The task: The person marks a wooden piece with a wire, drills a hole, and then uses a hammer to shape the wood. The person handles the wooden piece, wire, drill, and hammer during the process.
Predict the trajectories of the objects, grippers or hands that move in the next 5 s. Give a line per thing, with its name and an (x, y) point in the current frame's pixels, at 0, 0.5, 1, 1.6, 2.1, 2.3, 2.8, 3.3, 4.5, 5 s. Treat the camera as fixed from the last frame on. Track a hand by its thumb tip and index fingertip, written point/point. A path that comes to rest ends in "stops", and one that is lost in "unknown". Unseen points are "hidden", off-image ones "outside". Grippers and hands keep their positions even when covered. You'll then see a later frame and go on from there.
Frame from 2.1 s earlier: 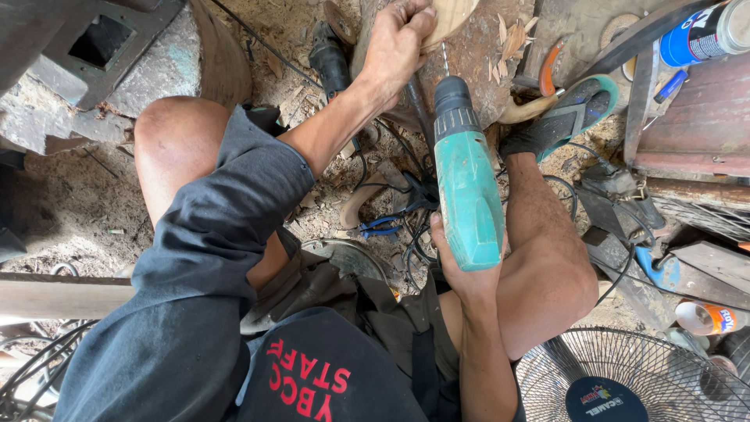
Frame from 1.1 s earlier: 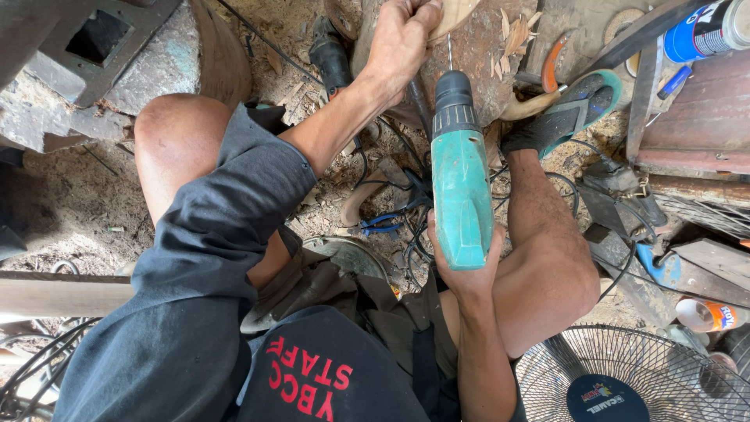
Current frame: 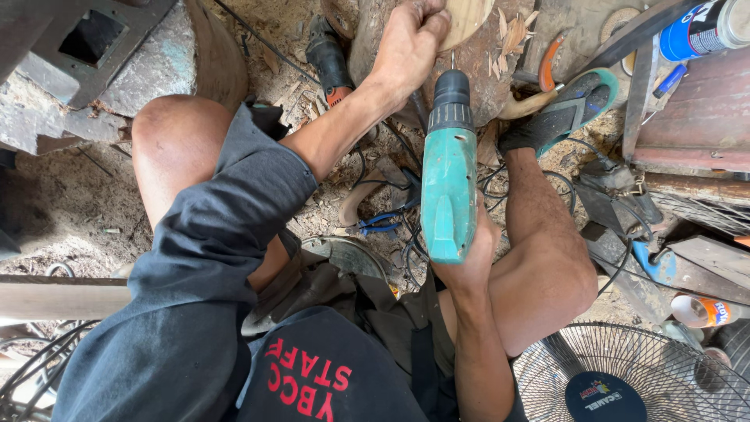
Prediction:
carved light wooden piece: (466, 18) (463, 17) (450, 8) outside outside outside outside outside outside outside
teal electric drill: (450, 170) (452, 169) (461, 186) (509, 174) (480, 178) (478, 177) (480, 178) (501, 163) (489, 164) (501, 119)
left hand: (442, 17)/(455, 22) (439, 12)/(451, 19) outside/(410, 15) outside outside outside/(441, 0) outside outside/(455, 8) outside outside
right hand: (437, 211)/(450, 188) (440, 212)/(453, 188) (446, 221)/(466, 197) (459, 211)/(489, 185) (441, 214)/(453, 196) (440, 213)/(450, 198) (442, 214)/(450, 200) (454, 204)/(478, 179) (445, 204)/(467, 184) (478, 154)/(497, 140)

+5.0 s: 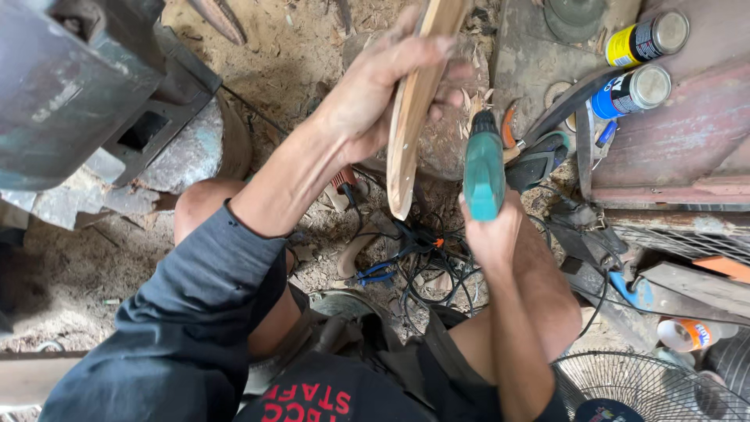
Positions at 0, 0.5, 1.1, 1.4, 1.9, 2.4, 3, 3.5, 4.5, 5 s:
carved light wooden piece: (422, 82) (331, 151) (366, 128) (368, 102) (448, 22) (438, 5) (405, 41) (380, 97) hidden hidden
teal electric drill: (484, 168) (517, 145) (516, 144) (549, 110) (535, 138) stops
metal-handled claw hammer: (417, 160) (417, 160) (417, 160) (417, 160) (417, 160) (417, 160) (417, 160) (449, 170) (541, 199) (493, 193)
sledgehammer with blocky steel head: hidden hidden hidden hidden hidden outside (516, 36) (436, 141) (468, 174) (468, 174)
left hand: (422, 38)/(451, 13) (338, 125)/(345, 111) (365, 138)/(364, 117) (360, 133)/(350, 120) (444, 33)/(421, 23) (432, 61)/(413, 48) (396, 43)/(376, 39) (369, 61)/(368, 42) unknown
right hand: (468, 197)/(482, 184) (508, 175)/(538, 143) (518, 180)/(535, 150) (535, 145)/(559, 132) (484, 43)/(493, 37) outside (516, 47)/(549, 19) (436, 119)/(467, 101) (518, 198)/(513, 206) (478, 186)/(486, 186)

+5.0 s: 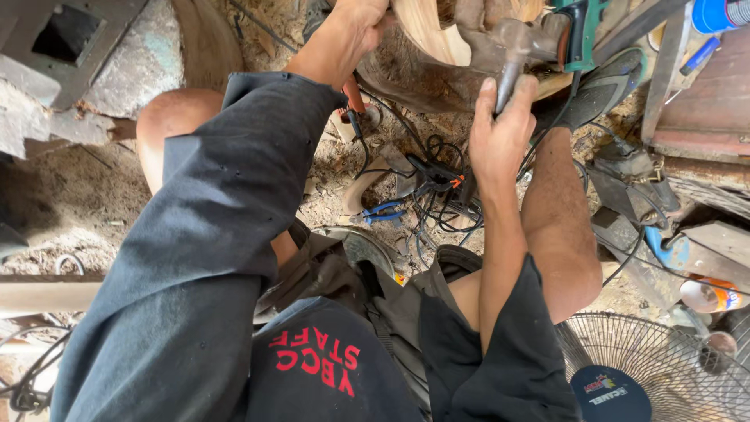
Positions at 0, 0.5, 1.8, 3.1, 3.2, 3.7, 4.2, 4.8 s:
carved light wooden piece: hidden (422, 27) (421, 30) (430, 27) (437, 24) (441, 30) (446, 27) (446, 25)
metal-handled claw hammer: (507, 88) (476, 87) (481, 86) (472, 81) (483, 84) (485, 84) (487, 85) (476, 79)
right hand: (489, 80)/(500, 80) (467, 75)/(473, 84) (468, 75)/(471, 87) (464, 72)/(476, 82) (465, 70)/(475, 81) (474, 77)/(483, 82) (473, 76)/(480, 84) (457, 75)/(468, 83)

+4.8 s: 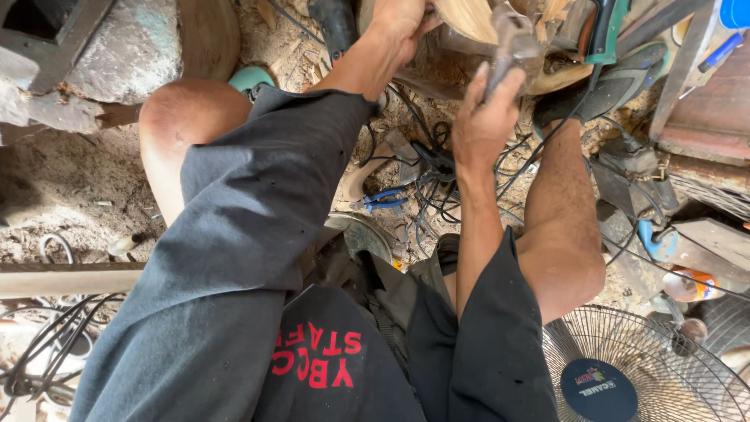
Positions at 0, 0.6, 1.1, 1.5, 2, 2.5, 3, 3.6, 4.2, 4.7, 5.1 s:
carved light wooden piece: (465, 16) (468, 24) (321, 37) (361, 91) (369, 82) (394, 62) (397, 64) (392, 69) (393, 65) (397, 63) (393, 72)
metal-handled claw hammer: (497, 80) (524, 80) (521, 87) (566, 119) (493, 87) (495, 75) (502, 78) (495, 78) (493, 75) (482, 74) (482, 79)
left hand: outside outside (462, 57)/outside (452, 28)/(445, 17) (438, 24)/(426, 11) (445, 20)/(430, 9) (446, 20)/(431, 11) (443, 19)/(430, 8) (445, 22)/(430, 14) stops
right hand: (477, 73)/(487, 82) (493, 77)/(539, 51) (484, 86)/(519, 61) (568, 73)/(579, 70) (490, 68)/(491, 67) (483, 65)/(486, 73) (488, 66)/(490, 70) (482, 61)/(483, 63) (475, 66)/(477, 72) (473, 64)/(478, 73) (478, 61)/(484, 71)

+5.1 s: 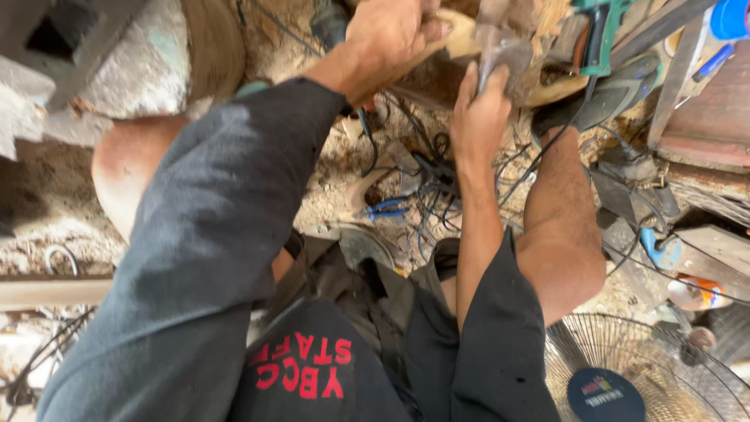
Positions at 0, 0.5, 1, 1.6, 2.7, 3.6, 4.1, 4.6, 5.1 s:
carved light wooden piece: (393, 73) (397, 65) (399, 80) (395, 77) (391, 82) (386, 88) (386, 89) (386, 95) (449, 36)
metal-handled claw hammer: (483, 80) (488, 74) (494, 79) (500, 78) (485, 77) (485, 75) (483, 76) (483, 84) (513, 110)
left hand: (447, 25)/(431, 17) (446, 23)/(432, 20) (455, 26)/(448, 20) (458, 25)/(448, 20) (449, 37)/(443, 22) (446, 51)/(443, 23) (445, 51)/(442, 31) (447, 50)/(443, 28) (422, 70)/(437, 29)
right hand: (479, 62)/(484, 71) (480, 62)/(485, 72) (483, 66)/(485, 74) (486, 64)/(487, 71) (476, 67)/(484, 73) (479, 58)/(485, 65) (477, 62)/(479, 71) (477, 67)/(484, 72) (525, 68)/(512, 78)

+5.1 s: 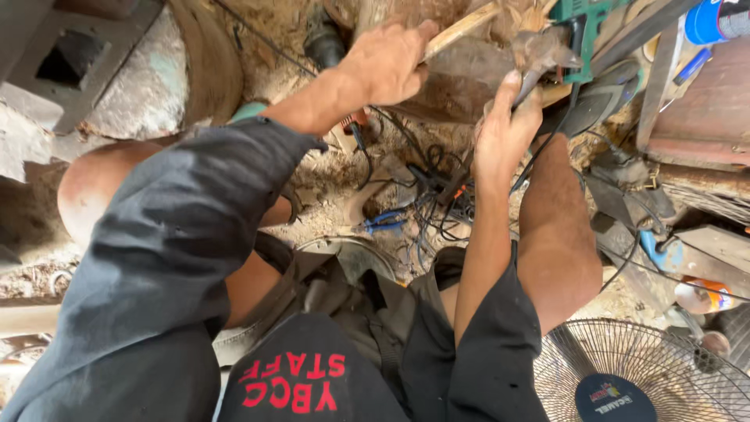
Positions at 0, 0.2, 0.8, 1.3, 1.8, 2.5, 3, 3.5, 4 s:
carved light wooden piece: (443, 41) (335, 59) (343, 49) (342, 45) (346, 44) (343, 56) (343, 57) (340, 70) (340, 75)
metal-handled claw hammer: (506, 111) (494, 112) (484, 78) (490, 73) (489, 74) (494, 76) (494, 80) (496, 83) (491, 74)
left hand: (418, 74)/(432, 35) (399, 62)/(436, 2) (406, 54)/outside (413, 51)/outside (419, 47)/outside (402, 69)/(429, 17) (400, 73)/(429, 19) (402, 84)/(424, 38) (407, 79)/(429, 38)
right hand: (516, 70)/(504, 80) (504, 73)/(493, 84) (473, 61)/(473, 71) (475, 54)/(476, 68) (478, 54)/(479, 69) (482, 60)/(481, 74) (483, 62)/(480, 72) (489, 55)/(490, 65) (490, 54)/(488, 75)

